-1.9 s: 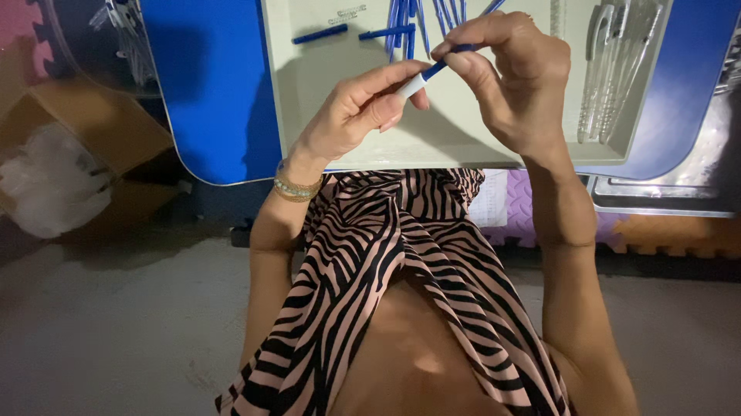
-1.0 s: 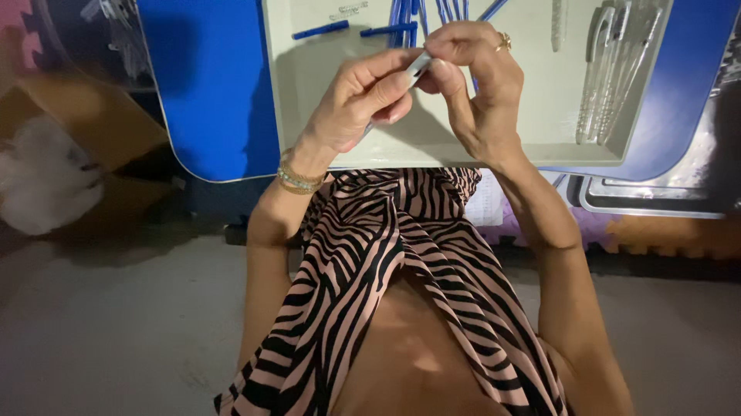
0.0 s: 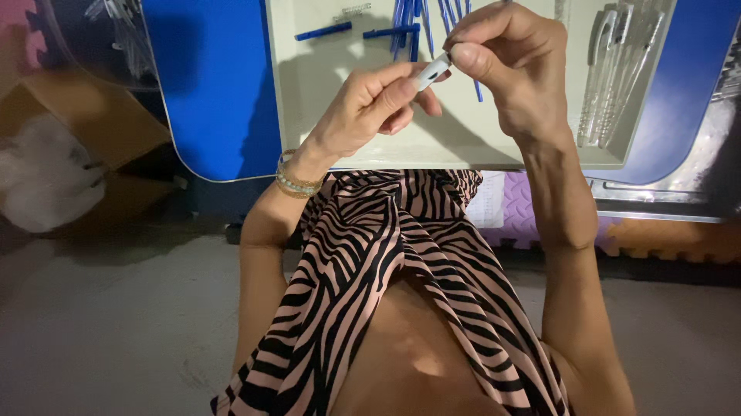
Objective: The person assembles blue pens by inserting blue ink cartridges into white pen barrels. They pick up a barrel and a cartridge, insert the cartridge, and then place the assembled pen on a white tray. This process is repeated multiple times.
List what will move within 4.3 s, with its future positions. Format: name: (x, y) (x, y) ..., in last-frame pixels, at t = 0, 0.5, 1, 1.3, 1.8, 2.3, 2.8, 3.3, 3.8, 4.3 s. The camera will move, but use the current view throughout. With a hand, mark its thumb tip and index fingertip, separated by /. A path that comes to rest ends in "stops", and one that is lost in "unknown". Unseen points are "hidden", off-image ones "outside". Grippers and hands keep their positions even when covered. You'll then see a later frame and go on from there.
clear pen barrel with white clip: (418, 86) (423, 91) (440, 99) (447, 95) (448, 106) (447, 90) (437, 95) (448, 99) stops
blue pen plunger: (449, 57) (456, 64) (470, 67) (480, 69) (481, 65) (483, 60) (484, 64) (485, 67) stops
left hand: (413, 85)/(444, 74) (421, 87)/(445, 94) (439, 104)/(462, 85) (443, 95)/(465, 90) (443, 107)/(468, 106) (439, 94)/(465, 80) (437, 89)/(453, 102) (445, 99)/(467, 97) (441, 102)/(461, 100) (442, 98)/(461, 102)
right hand: (453, 51)/(458, 45) (462, 64)/(463, 53) (470, 79)/(484, 72) (482, 71)/(488, 69) (484, 79)/(489, 77) (490, 52)/(489, 50) (483, 77)/(474, 56) (487, 63)/(493, 67) (486, 73)/(485, 62) (480, 74)/(492, 67)

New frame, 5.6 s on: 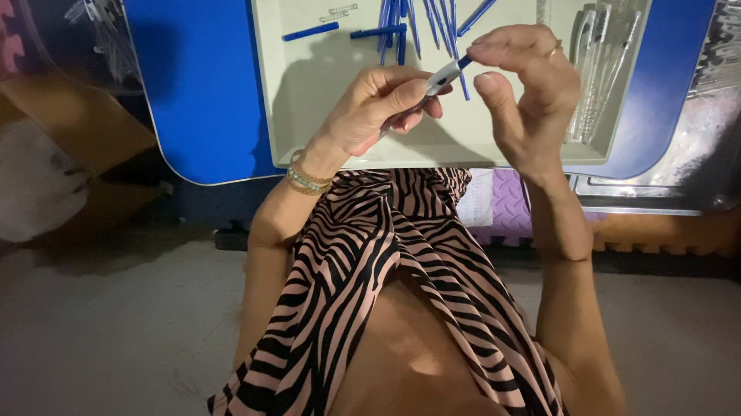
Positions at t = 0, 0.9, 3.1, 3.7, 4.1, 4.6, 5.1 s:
thin blue ink cartridge: hidden hidden (264, 33) (295, 38) (316, 43) (367, 63) (333, 48)
small metal spring: hidden hidden hidden (371, 77) (385, 81) (401, 85) (399, 88)
left hand: (423, 89)/(443, 96) (146, 47)/(162, 36) (283, 44)/(291, 33) (310, 48)/(316, 37) (339, 57)/(344, 53) (385, 82)/(388, 73) (356, 61)/(359, 56)

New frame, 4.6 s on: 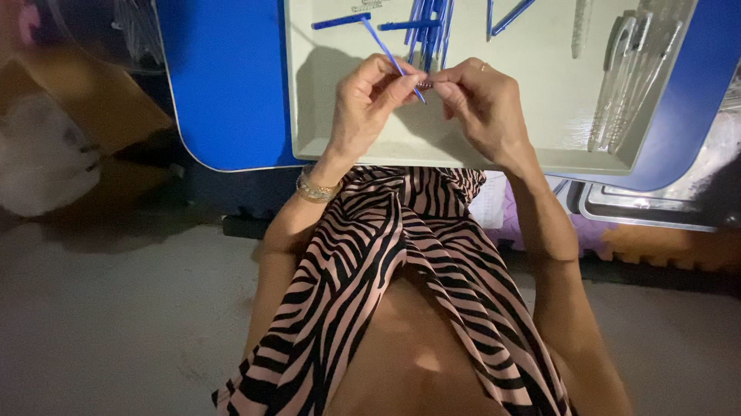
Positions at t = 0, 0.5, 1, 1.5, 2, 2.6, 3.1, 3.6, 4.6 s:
thin blue ink cartridge: (393, 60) (361, 44) (383, 56) (359, 28) (358, 28) (398, 24) (413, 101) hidden hidden
small metal spring: (425, 84) (424, 88) (427, 95) (405, 68) (395, 58) hidden hidden hidden hidden
clear pen barrel with white clip: (580, 27) (580, 27) (580, 27) (504, 58) (442, 83) (436, 83) (420, 80) (418, 75) (444, 82)
blue pen plunger: (512, 16) (512, 16) (512, 16) (512, 16) (512, 16) (512, 16) (505, 24) (501, 57) (515, 55)
left hand: (410, 80)/(414, 72) (383, 58)/(387, 53) (407, 76)/(411, 70) (376, 40)/(379, 29) (366, 33)/(368, 23) (411, 65)/(420, 34) (416, 77)/(428, 36) (443, 78)/(449, 58) (443, 89)/(468, 52)
right hand: (439, 83)/(435, 90) (435, 93)/(426, 90) (429, 103)/(450, 89) (562, 33)/(566, 16) (468, 102)/(470, 85) (444, 104)/(446, 97) (516, 13)/(518, 7) (506, 60)/(515, 54) (544, 46)/(534, 37)

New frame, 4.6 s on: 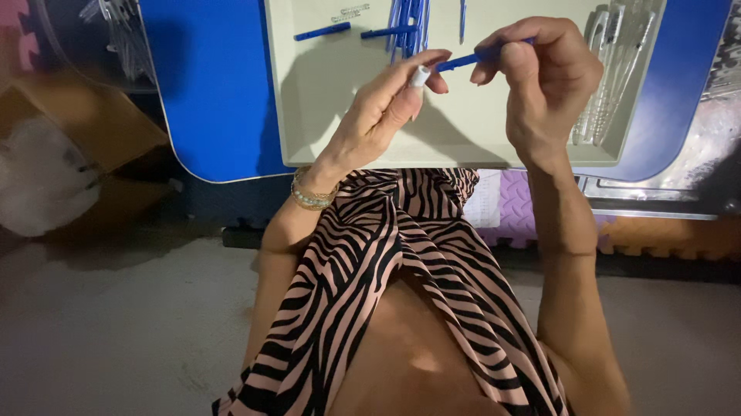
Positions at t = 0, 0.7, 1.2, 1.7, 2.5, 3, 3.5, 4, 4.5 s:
clear pen barrel with white clip: (413, 84) (415, 103) (419, 104) (417, 99) (294, 76) hidden hidden hidden hidden
blue pen plunger: (482, 55) (467, 72) (458, 76) (444, 77) (305, 31) hidden hidden hidden hidden
blue pen plunger: (388, 31) (388, 31) (388, 31) (388, 31) (388, 31) (388, 31) (390, 40) (483, 33) (487, 34)
blue pen plunger: (322, 31) (322, 31) (322, 31) (322, 31) (322, 31) (322, 31) (322, 31) (340, 50) (340, 49)
left hand: (419, 92)/(443, 55) (418, 110)/(437, 81) (419, 111)/(439, 82) (417, 104)/(434, 89) (297, 78)/(307, 55) (124, 10)/(128, 32) (312, 18)/(285, 51) (323, 45)/(339, 41) (386, 40)/outside
right hand: (512, 45)/(504, 38) (478, 58)/(480, 50) (461, 66)/(467, 54) (440, 82)/(450, 65) (489, 40)/(479, 41) (394, 35)/(398, 25) (409, 41)/(420, 34) (477, 33)/(491, 24) (462, 15)/(452, 8)

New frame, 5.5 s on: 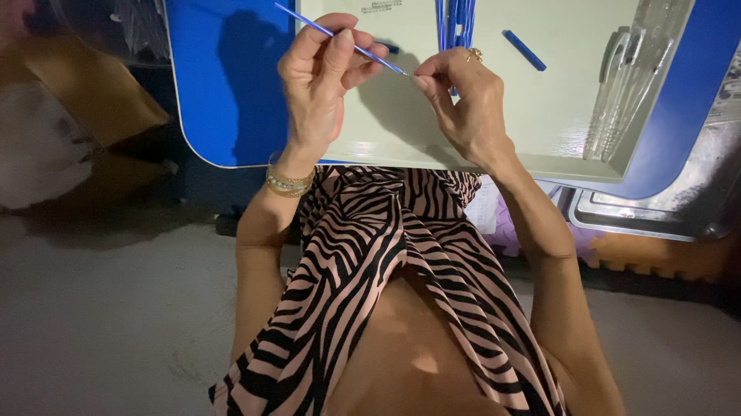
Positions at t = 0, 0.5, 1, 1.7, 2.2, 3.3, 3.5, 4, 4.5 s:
blue pen plunger: (524, 50) (524, 50) (524, 50) (524, 50) (524, 50) (492, 88) (481, 97) (517, 88) (507, 93)
thin blue ink cartridge: (342, 39) (363, 53) (360, 52) (379, 46) (389, 39) hidden hidden hidden hidden
clear pen barrel with white clip: (602, 92) (602, 92) (615, 76) (459, 114) (447, 110) (446, 88) (445, 92) (461, 100) (456, 108)
left hand: (346, 37)/(354, 25) (376, 59)/(386, 45) (365, 49)/(373, 25) (393, 55)/(404, 27) (410, 63)/(427, 37) (461, 102)/(468, 69) (460, 102)/(466, 90) (462, 109)/(478, 74) (463, 118)/(477, 91)
right hand: (421, 75)/(423, 79) (412, 98)/(423, 86) (579, 84)/(588, 93) (457, 119)/(464, 108) (438, 114)/(438, 104) (497, 91)/(500, 82) (483, 100)/(490, 91) (541, 86)/(543, 73) (519, 84)/(529, 75)

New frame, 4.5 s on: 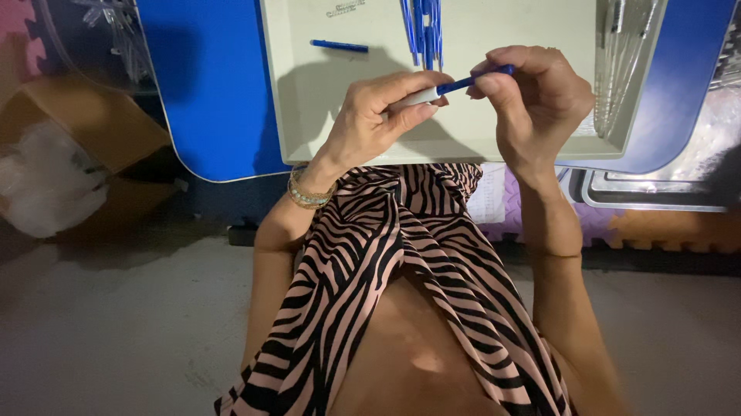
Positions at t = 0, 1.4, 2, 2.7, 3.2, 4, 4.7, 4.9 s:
blue pen plunger: (475, 79) (461, 81) (324, 37) hidden hidden hidden hidden hidden
clear pen barrel with white clip: (408, 102) (415, 102) (314, 80) hidden hidden hidden hidden hidden
thin blue ink cartridge: hidden hidden hidden hidden (403, 24) (349, 43) (373, 57) (366, 54)
thin blue ink cartridge: hidden hidden hidden hidden (405, 22) (417, 37) stops
left hand: (435, 109)/(446, 79) (426, 117)/(434, 80) (325, 81)/(333, 62) (98, 5)/outside (374, 59)/(374, 32) (349, 38)/(360, 15) (370, 49)/(388, 21) (364, 48)/(382, 18)
right hand: (484, 68)/(494, 57) (466, 82)/(481, 72) (512, 58)/(502, 36) (444, 26)/(432, 21) (437, 53)/(435, 42) (490, 79)/(497, 75) (454, 99)/(459, 95) (459, 96)/(466, 93)

